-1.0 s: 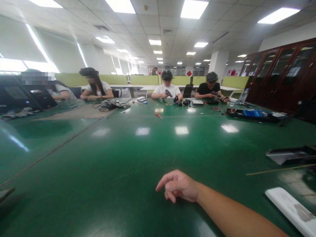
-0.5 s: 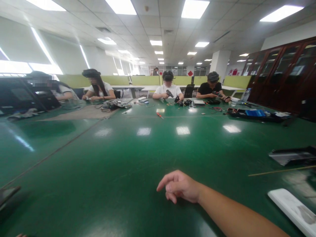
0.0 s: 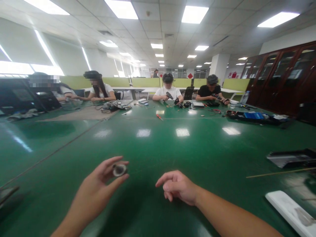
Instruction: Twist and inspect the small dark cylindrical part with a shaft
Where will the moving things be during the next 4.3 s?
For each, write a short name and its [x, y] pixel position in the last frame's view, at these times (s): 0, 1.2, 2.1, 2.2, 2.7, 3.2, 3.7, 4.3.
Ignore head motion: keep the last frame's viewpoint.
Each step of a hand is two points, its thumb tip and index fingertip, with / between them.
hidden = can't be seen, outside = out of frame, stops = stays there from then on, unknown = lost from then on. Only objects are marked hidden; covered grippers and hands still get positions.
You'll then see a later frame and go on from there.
right hand: [163, 189]/[157, 187] [171, 177]/[166, 170] [168, 173]/[166, 170] stops

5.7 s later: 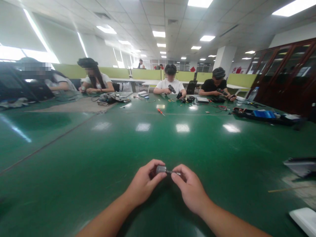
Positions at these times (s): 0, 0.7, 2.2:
right hand: [172, 174]/[172, 177] [174, 170]/[175, 179] [179, 164]/[176, 177]

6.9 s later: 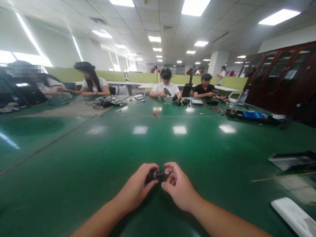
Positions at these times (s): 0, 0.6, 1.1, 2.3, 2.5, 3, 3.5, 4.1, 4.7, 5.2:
right hand: [164, 185]/[164, 168] [165, 186]/[163, 174] [164, 183]/[164, 177] [164, 180]/[167, 179] [164, 180]/[167, 179] [164, 179]/[167, 179] [165, 178]/[167, 179] [164, 177]/[168, 178] stops

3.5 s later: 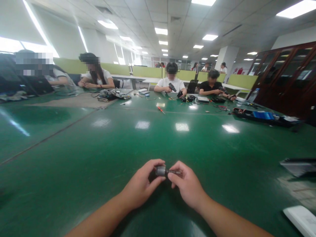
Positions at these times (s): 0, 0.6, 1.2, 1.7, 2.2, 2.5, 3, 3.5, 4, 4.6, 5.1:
small dark cylindrical metal part with shaft: [162, 171] [162, 171] [162, 172] [162, 171] [161, 170] [161, 169] [160, 168] [159, 168] [159, 168] [158, 168] [155, 163]
left hand: [161, 177]/[163, 164] [161, 176]/[165, 167] [161, 176]/[165, 167] [160, 175]/[165, 166] [160, 174]/[164, 165] [160, 174]/[164, 165] [160, 173]/[163, 164] [159, 173]/[163, 164] [160, 173]/[163, 164] [159, 172]/[161, 164] [157, 167]/[157, 160]
right hand: [169, 174]/[171, 176] [169, 174]/[171, 175] [168, 173]/[172, 174] [169, 171]/[172, 173] [170, 170]/[173, 171] [171, 170]/[173, 170] [171, 169]/[173, 169] [172, 168]/[174, 170] [173, 166]/[174, 170] [175, 164]/[175, 169] [186, 156]/[183, 169]

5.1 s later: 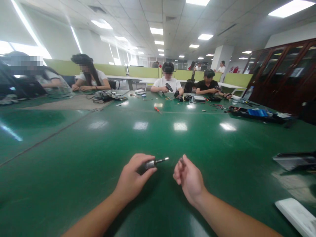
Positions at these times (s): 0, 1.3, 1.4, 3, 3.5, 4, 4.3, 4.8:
small dark cylindrical metal part with shaft: hidden hidden hidden hidden hidden [101, 167] [155, 165] [158, 175]
right hand: [182, 155]/[180, 168] [164, 177]/[165, 183] [157, 197]/[156, 194] [153, 213]/[150, 204] [153, 214]/[149, 206] [163, 186]/[160, 180] [168, 176]/[169, 159] [166, 183]/[162, 172]

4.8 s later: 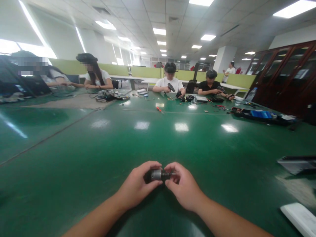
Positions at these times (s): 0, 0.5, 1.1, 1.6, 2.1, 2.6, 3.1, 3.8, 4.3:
right hand: [167, 184]/[164, 172] [165, 182]/[163, 174] [165, 182]/[163, 177] [166, 182]/[165, 179] [167, 181]/[166, 178] [167, 181]/[166, 178] [167, 181]/[166, 177] stops

